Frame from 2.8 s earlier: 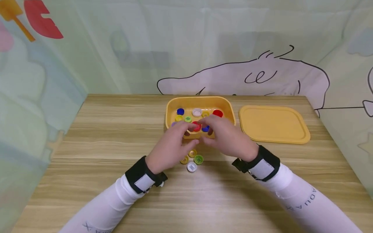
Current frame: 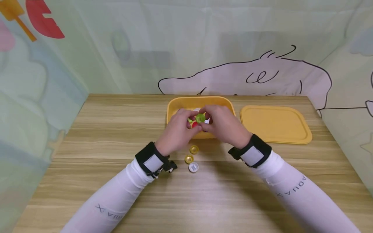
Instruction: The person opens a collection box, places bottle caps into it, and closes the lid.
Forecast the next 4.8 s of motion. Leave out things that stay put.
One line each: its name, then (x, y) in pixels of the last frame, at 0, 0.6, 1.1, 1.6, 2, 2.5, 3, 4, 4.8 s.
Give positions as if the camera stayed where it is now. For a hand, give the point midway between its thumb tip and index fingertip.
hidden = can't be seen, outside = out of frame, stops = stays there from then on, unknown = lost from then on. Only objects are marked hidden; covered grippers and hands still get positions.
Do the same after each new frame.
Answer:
gold bottle cap: (194, 150) (194, 150) (194, 150) (194, 150) (194, 150) (194, 148) (194, 148) (196, 145) (195, 117)
left hand: (204, 121) (200, 114) (201, 115) (199, 126) (198, 140) (198, 149) (196, 150) (200, 147) (198, 117)
right hand: (203, 121) (203, 114) (207, 116) (205, 126) (202, 142) (200, 151) (197, 152) (198, 148) (197, 119)

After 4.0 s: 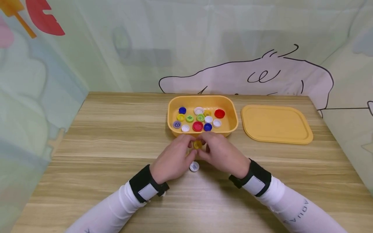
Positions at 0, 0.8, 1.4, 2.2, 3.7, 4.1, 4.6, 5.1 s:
gold bottle cap: (198, 144) (196, 116) (193, 108) (190, 111) stops
gold bottle cap: (190, 158) (190, 158) (190, 158) (190, 158) (191, 157) (191, 154) (203, 138) (217, 122)
left hand: (201, 146) (199, 116) (196, 108) (194, 107) (190, 162) (192, 157) (204, 142) (219, 123)
right hand: (199, 147) (198, 118) (199, 109) (201, 111) (194, 160) (194, 157) (205, 142) (220, 125)

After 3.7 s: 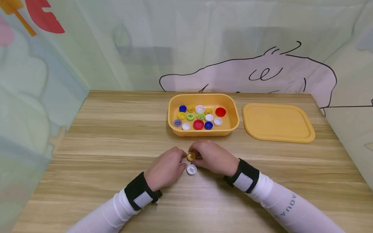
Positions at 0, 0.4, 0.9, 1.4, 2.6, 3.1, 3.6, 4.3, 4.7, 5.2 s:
gold bottle cap: (191, 156) (191, 153) (203, 137) (217, 120) (225, 127) stops
white bottle cap with printed code: (192, 170) (192, 170) (192, 170) (192, 170) (192, 170) (192, 170) (192, 170) (189, 168) (190, 165) (193, 149)
left hand: (191, 161) (192, 156) (204, 141) (220, 122) (226, 123) (211, 136) (193, 159) (193, 171) (194, 167) (196, 150)
right hand: (194, 159) (194, 155) (205, 140) (220, 123) (226, 126) (215, 137) (202, 160) (194, 171) (194, 167) (197, 152)

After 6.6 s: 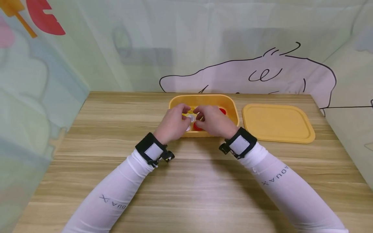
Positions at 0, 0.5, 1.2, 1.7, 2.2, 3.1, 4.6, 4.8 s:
yellow plastic box lid: (279, 123) (279, 123) (279, 123) (279, 123) (279, 123) hidden (213, 167) (208, 167)
left hand: (195, 114) (196, 112) (190, 123) (171, 132) unknown
right hand: (198, 118) (202, 118) (239, 113) (288, 115) (311, 121) unknown

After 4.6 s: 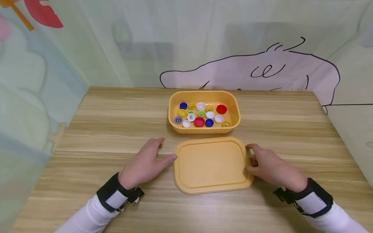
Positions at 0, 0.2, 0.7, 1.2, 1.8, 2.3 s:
yellow plastic box lid: (213, 165) (208, 165) (206, 164) (205, 165) (205, 162) (207, 141)
left hand: (174, 147) (176, 148) (175, 146) (172, 145) (179, 149) (174, 138)
right hand: (249, 157) (244, 157) (242, 159) (242, 159) (242, 162) (248, 148)

